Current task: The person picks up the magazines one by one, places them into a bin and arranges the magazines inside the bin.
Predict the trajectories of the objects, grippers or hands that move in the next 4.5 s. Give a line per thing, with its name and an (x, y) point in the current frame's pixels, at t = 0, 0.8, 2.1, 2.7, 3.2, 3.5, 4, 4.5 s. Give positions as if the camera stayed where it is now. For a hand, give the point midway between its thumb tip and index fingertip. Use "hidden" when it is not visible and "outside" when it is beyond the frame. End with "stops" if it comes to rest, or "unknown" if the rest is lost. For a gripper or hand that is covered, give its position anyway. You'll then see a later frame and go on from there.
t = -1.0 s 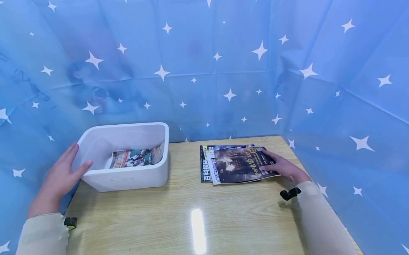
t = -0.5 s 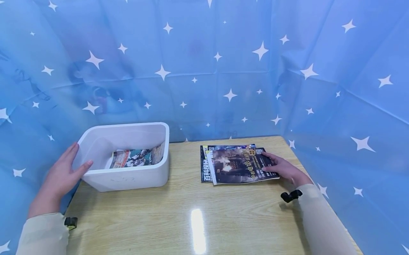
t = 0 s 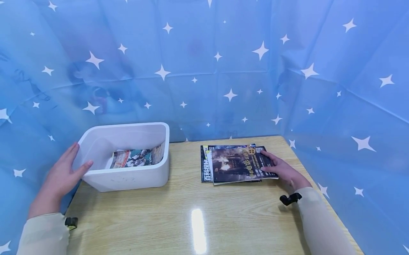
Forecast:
dark brown magazine with gold lettering: (243, 164) (239, 155) (233, 143) (231, 141) (229, 137) (224, 134) (214, 131) (201, 130)
right hand: (267, 159) (265, 152) (261, 141) (260, 138) (258, 136) (254, 133) (244, 130) (232, 127)

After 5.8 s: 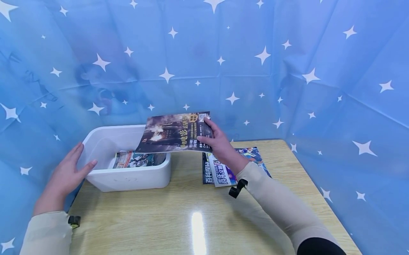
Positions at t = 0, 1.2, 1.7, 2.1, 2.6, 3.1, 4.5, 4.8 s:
dark brown magazine with gold lettering: (176, 132) (146, 137) (140, 138) (136, 140) (132, 142) (130, 145) (138, 158) (138, 158)
right hand: (206, 127) (176, 128) (169, 128) (165, 128) (160, 129) (152, 130) (148, 134) (162, 139)

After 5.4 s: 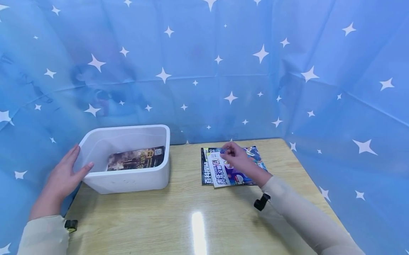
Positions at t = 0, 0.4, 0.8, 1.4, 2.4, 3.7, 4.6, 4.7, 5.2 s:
right hand: (226, 152) (253, 155) (266, 160) (264, 163) stops

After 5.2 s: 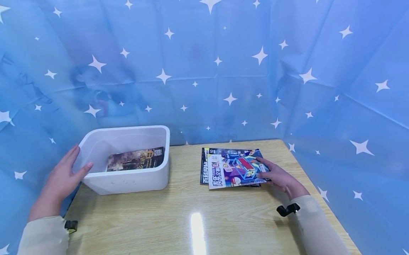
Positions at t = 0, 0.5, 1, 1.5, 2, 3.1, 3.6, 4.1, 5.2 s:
colorful blue and white cartoon magazine: (237, 169) (238, 163) (235, 156) (233, 151) (229, 146) (217, 134) (207, 133) (197, 132) (176, 132)
right hand: (262, 166) (264, 162) (263, 158) (260, 153) (257, 147) (247, 137) (237, 134) (227, 132) (206, 130)

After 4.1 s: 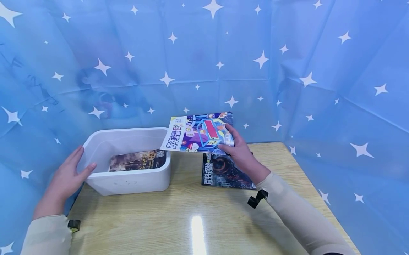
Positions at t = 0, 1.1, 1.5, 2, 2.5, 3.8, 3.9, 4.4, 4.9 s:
colorful blue and white cartoon magazine: (199, 133) (179, 133) (172, 134) (163, 136) (153, 138) (131, 147) (131, 148) (127, 149) (124, 150)
right hand: (229, 134) (208, 132) (202, 133) (193, 133) (182, 134) (159, 138) (157, 139) (151, 140) (147, 142)

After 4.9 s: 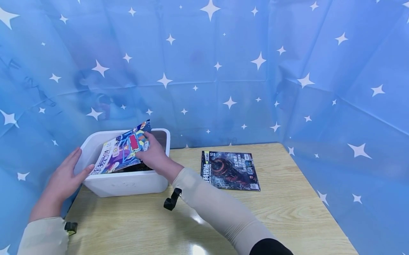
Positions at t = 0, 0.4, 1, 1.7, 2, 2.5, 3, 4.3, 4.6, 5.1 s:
colorful blue and white cartoon magazine: (122, 152) (120, 154) (136, 162) stops
right hand: (144, 143) (140, 144) (146, 140) (206, 159) (232, 165) (258, 170) (262, 171) (251, 174) (251, 175) (256, 175)

